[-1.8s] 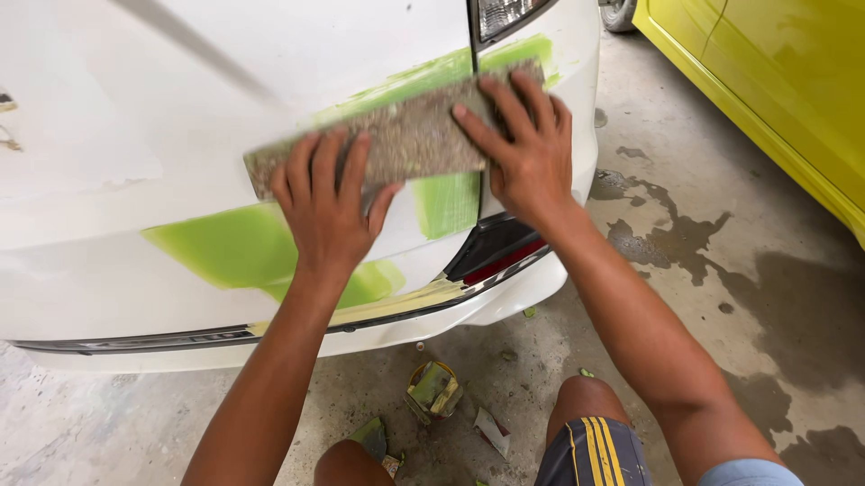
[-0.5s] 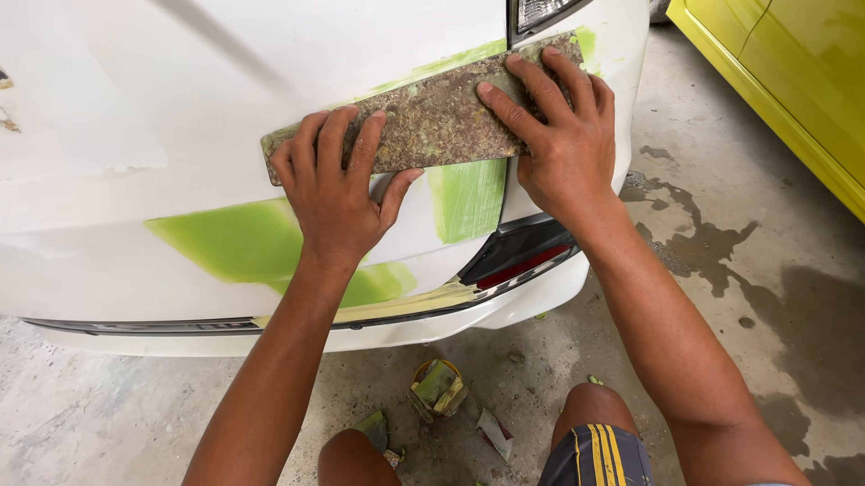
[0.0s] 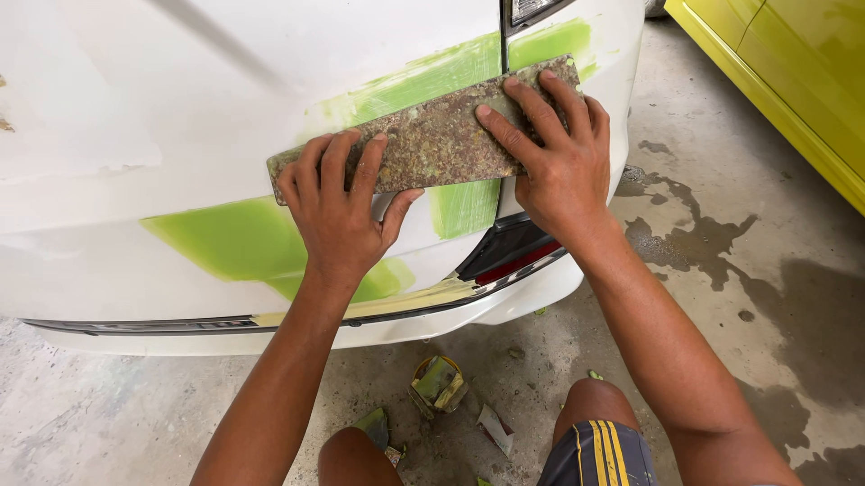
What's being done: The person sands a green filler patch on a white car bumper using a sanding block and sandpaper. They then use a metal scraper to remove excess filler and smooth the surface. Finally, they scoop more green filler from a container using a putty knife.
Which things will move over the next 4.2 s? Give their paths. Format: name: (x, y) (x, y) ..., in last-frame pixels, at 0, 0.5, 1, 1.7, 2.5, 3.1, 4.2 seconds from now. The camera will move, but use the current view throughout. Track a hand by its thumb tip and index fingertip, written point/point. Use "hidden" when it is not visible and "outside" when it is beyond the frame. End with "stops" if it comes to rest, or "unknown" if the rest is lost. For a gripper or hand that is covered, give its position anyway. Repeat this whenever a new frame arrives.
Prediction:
long metal scraper blade: (424, 132) (426, 156) (476, 231) (481, 365) (493, 386) (497, 393) (497, 408)
left hand: (421, 185)/(383, 144) (426, 207)/(388, 165) (423, 185)/(409, 133) (378, 189)/(391, 89) (550, 132)/(507, 31) (547, 136)/(509, 48) (520, 176)/(494, 91)
right hand: (536, 147)/(483, 109) (544, 177)/(485, 136) (563, 233)/(517, 210) (567, 383)/(541, 346) (573, 400)/(552, 368) (578, 408)/(553, 375) (576, 430)/(545, 387)

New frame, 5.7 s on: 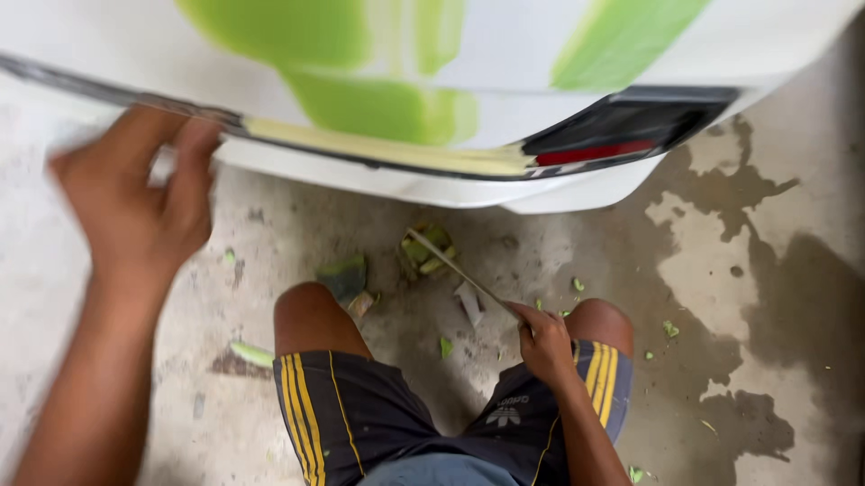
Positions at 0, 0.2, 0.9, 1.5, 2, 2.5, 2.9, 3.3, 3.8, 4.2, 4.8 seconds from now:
long metal scraper blade: (462, 274) (442, 301) (359, 323) stops
wide putty knife with yellow stain: hidden hidden (420, 248) (405, 280) (389, 297) (411, 292) (424, 307) (396, 326) (403, 325) (425, 287) (438, 313)
putty knife with taped handle: (430, 248) (430, 248) (430, 248) (422, 275) (472, 283) (488, 302) (484, 278) (497, 283) (451, 306) (441, 341) (523, 307)
left hand: (209, 112)/(206, 156) (215, 343)/(147, 324) (335, 476)/(266, 470) (345, 363)/(302, 340) (345, 296)/(352, 332) (396, 307)/(393, 326) (422, 315)/(421, 334) (387, 317)/(411, 281) (412, 325)/(415, 336) (418, 293)/(429, 301) (417, 334)/(428, 331)
right hand: (524, 322)/(507, 302) (480, 335)/(479, 312) (426, 247)/(460, 227) (430, 267)/(431, 264) (487, 291)/(487, 274) (501, 295)/(509, 265) (509, 265)/(515, 233) (521, 255)/(520, 226) (456, 273)/(461, 253) (467, 312)/(467, 292) (552, 292)/(548, 264)

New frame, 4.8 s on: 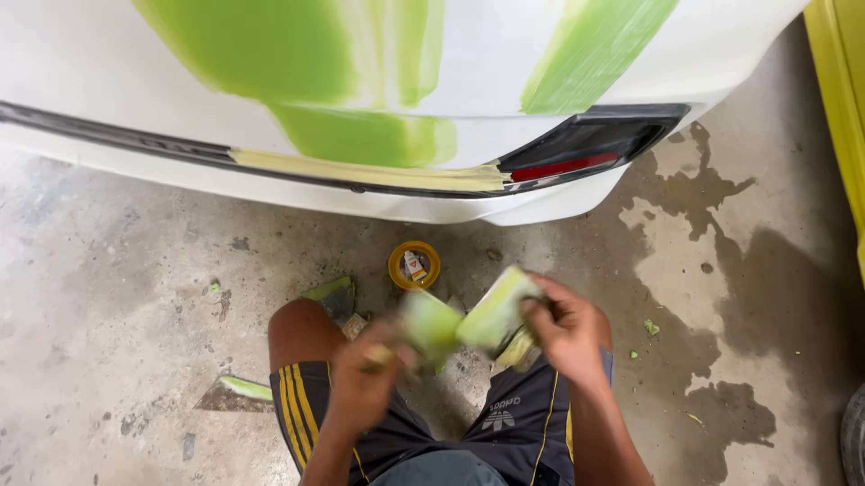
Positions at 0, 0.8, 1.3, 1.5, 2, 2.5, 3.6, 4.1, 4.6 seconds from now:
wide putty knife with yellow stain: (422, 331) (443, 375) (463, 323) (470, 306) (485, 305) (494, 308) (489, 308) (486, 306) (482, 293)
putty knife with taped handle: (501, 317) (506, 310) (481, 347) (495, 330) (506, 333) (517, 336) (514, 334) (511, 333) (508, 322)
left hand: (403, 352)/(413, 349) (435, 372)/(429, 379) (487, 314)/(476, 269) (648, 161)/(693, 45) (571, 148)/(613, 66) (635, 111)/(650, 2) (597, 109)/outside (516, 111)/(529, 6) (492, 259)/(462, 202)
right hand: (526, 300)/(521, 275) (529, 294)/(516, 271) (488, 333)/(482, 333) (513, 318)/(506, 300) (526, 322)/(518, 311) (535, 325)/(533, 327) (530, 325)/(528, 322) (527, 323)/(522, 318) (531, 313)/(528, 292)

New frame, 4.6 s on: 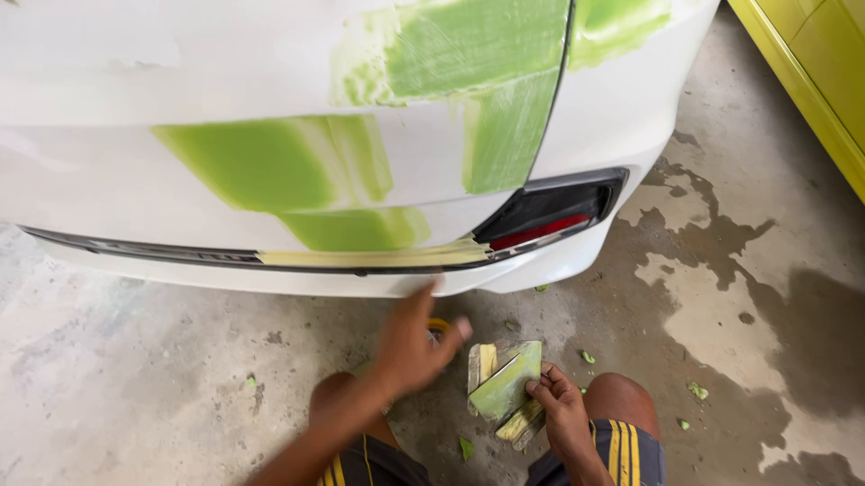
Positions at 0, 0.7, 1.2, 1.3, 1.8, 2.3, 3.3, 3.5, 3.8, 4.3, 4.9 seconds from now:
wide putty knife with yellow stain: (484, 363) (412, 409) (422, 429) (430, 431) (371, 386) (373, 382) (372, 479) (377, 475) (386, 471) (363, 467) (375, 458)
putty knife with taped handle: (511, 390) (434, 204) (369, 149) (368, 146) (413, 263) (435, 319) (362, 420) stops
small white hardener tube: (430, 347) (430, 347) (430, 347) (430, 347) (430, 347) (430, 347) (428, 347) (474, 331) (478, 334) (483, 339) (490, 344)
round yellow can lid: (437, 329) (437, 329) (437, 329) (437, 329) (437, 329) (437, 329) (437, 329) (437, 329) (429, 352) (420, 355) (412, 434)
left hand: (466, 324)/(439, 278) (394, 411)/(378, 448) (407, 432)/(404, 456) (414, 432)/(412, 438) (353, 420)/(347, 393) (353, 386)/(355, 370) outside (358, 482)/(358, 474) (366, 479)/(363, 473) (345, 478)/(337, 475) (356, 471)/(354, 468)
right hand: (532, 378)/(529, 358) (473, 169)/(501, 157) (423, 96)/(434, 89) (426, 91)/(441, 84) (454, 353)/(412, 347) (472, 322)/(472, 309) (426, 355)/(431, 339) (474, 340)/(474, 334) (442, 347)/(453, 342) (439, 346)/(440, 344) (447, 467)/(444, 472)

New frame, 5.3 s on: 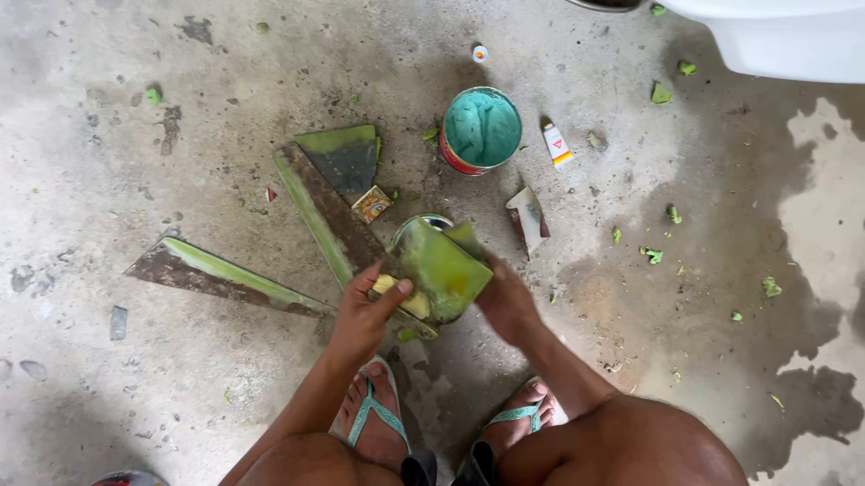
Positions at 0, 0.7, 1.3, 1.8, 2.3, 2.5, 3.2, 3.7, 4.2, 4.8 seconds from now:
wide putty knife with yellow stain: (432, 275) (416, 272) (377, 295) (384, 299) (397, 259) (405, 259) (570, 308) (562, 317) (445, 271) (445, 152)
putty knife with taped handle: (464, 242) (489, 256) (510, 251) (454, 275) (486, 286) (581, 235) outside (766, 248) (554, 113) (461, 76)
left hand: (394, 285)/(394, 265) (405, 274)/(420, 246) (373, 261)/(389, 257) (405, 269)/(431, 266) (364, 247)/(367, 244) (375, 261)/(366, 244) (562, 301)/(592, 258) (555, 295)/(556, 299) (418, 252)/(425, 264) (425, 120)/(446, 126)
right hand: (491, 270)/(474, 246) (486, 262)/(492, 238) (513, 240)/(526, 213) (455, 252)/(463, 230) (501, 273)/(509, 249) (559, 247)/(567, 237) (730, 269)/(744, 265) (657, 248)/(674, 243) (537, 123)/(544, 114) (476, 115)/(480, 123)

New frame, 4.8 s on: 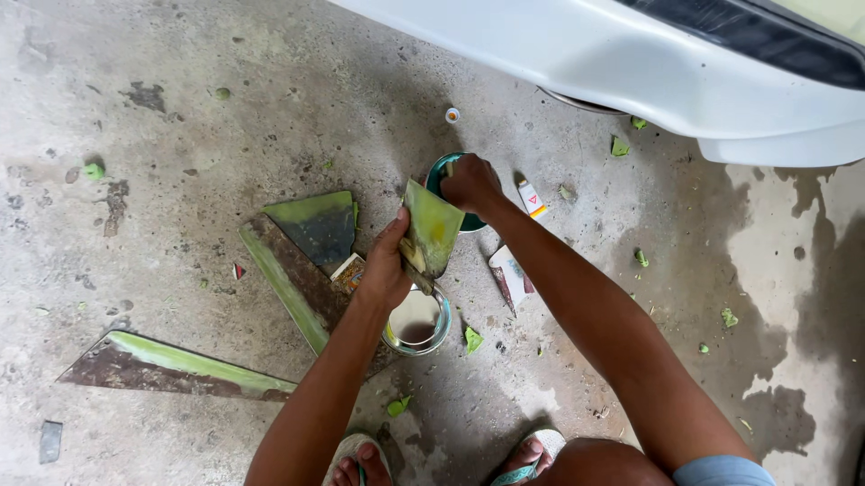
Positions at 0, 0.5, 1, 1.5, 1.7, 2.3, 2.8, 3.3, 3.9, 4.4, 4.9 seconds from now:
wide putty knife with yellow stain: (427, 234) (414, 237) (437, 270) (481, 289) (487, 302) (530, 351) (499, 327) (495, 329) (486, 318) (494, 328) (588, 349)
putty knife with taped handle: (449, 175) (467, 189) (549, 194) (571, 296) (576, 300) (589, 287) (623, 287) (608, 329) (626, 304) (623, 339) (637, 325)
left hand: (406, 204)/(426, 207) (387, 215)/(401, 227) (425, 282)/(414, 252) (497, 304)/(473, 243) (508, 315)/(473, 253) (512, 350)/(511, 321) (491, 333)/(479, 298) (480, 333)/(462, 283) (474, 325)/(460, 288) (479, 338)/(467, 297) (549, 359)/(576, 311)
right hand: (450, 183)/(454, 190) (471, 178)/(472, 174) (551, 209)/(548, 181) (598, 324)/(575, 320) (594, 324)/(576, 323) (594, 296)/(577, 307) (632, 315)/(644, 272) (597, 328)/(585, 318) (632, 335)/(638, 277) (623, 348)/(617, 332) (638, 314)/(615, 260)

